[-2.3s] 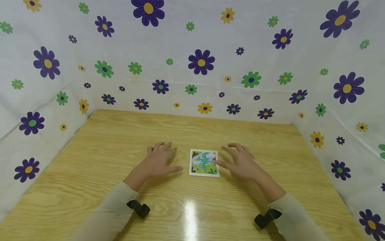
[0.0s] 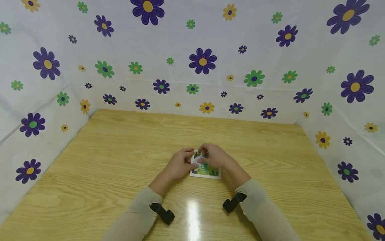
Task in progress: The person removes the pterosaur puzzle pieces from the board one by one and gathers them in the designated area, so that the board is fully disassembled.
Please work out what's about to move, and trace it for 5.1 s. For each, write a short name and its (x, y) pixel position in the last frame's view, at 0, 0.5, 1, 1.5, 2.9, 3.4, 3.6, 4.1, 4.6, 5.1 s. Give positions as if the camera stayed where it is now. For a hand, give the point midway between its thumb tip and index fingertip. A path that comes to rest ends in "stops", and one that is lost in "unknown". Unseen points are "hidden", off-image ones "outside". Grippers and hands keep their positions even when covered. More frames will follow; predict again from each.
puzzle corner piece with brown branch: (198, 155) (198, 155) (198, 154) (199, 153) (212, 152) (225, 154) stops
right hand: (199, 155) (199, 155) (197, 155) (198, 154) (212, 149) (226, 150) (227, 150) (226, 151) (224, 149) (207, 153)

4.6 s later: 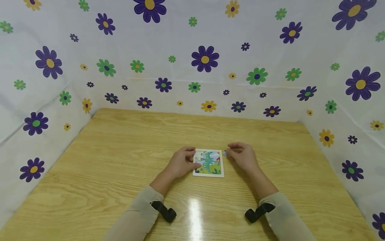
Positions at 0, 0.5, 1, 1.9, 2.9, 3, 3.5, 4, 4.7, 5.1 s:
teal and white puzzle edge piece: (208, 155) (208, 155) (208, 155) (207, 155) (213, 153) (215, 153) (229, 151) (240, 152) stops
right hand: (226, 147) (209, 151) (203, 154) (207, 151) (215, 150) (217, 150) (230, 148) (239, 149) (240, 152) (235, 152)

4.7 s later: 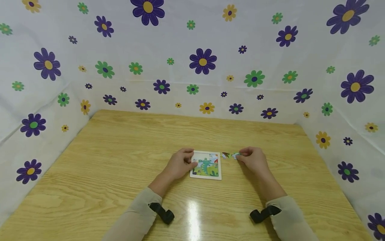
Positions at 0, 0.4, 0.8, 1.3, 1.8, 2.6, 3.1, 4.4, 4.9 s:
pale blue puzzle corner piece: (214, 158) (214, 158) (214, 158) (214, 158) (213, 156) (215, 158) (224, 156) (252, 156) (251, 157)
right hand: (238, 154) (232, 153) (214, 155) (210, 156) (210, 155) (215, 153) (227, 152) (252, 152) (253, 153)

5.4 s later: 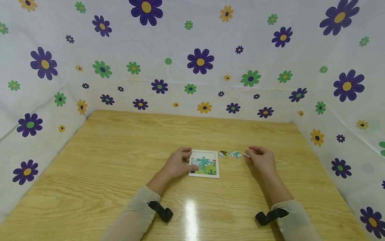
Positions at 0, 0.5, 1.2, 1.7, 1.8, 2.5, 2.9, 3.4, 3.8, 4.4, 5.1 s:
light blue puzzle edge piece: (196, 162) (196, 162) (196, 162) (196, 162) (196, 162) (195, 162) (196, 162) (200, 156) (211, 156) (222, 158) (222, 160)
right hand: (247, 148) (232, 148) (208, 150) (200, 158) (199, 159) (200, 158) (199, 157) (204, 151) (213, 153) (223, 155) (223, 158)

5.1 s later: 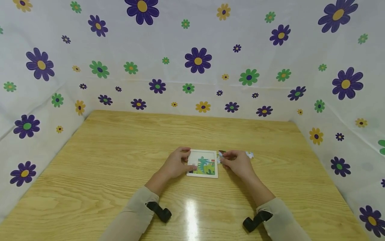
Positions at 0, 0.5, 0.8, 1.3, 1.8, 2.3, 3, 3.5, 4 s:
teal pterosaur body puzzle piece: (203, 163) (203, 163) (203, 163) (202, 162) (205, 161) (221, 160) (235, 161) (235, 161) hidden
right hand: (222, 158) (215, 155) (204, 157) (203, 157) (206, 156) (224, 156) (236, 158) (237, 159) (213, 161)

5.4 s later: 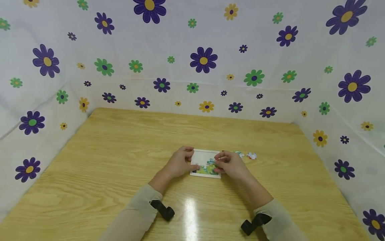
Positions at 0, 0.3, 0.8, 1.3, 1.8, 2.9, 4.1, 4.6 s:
teal, red and green puzzle piece: (212, 162) (213, 162) (217, 161) (234, 160) (246, 162) (248, 164) (252, 164) (252, 164)
right hand: (216, 160) (215, 159) (220, 157) (235, 157) (248, 158) (246, 159) (198, 163) (199, 164)

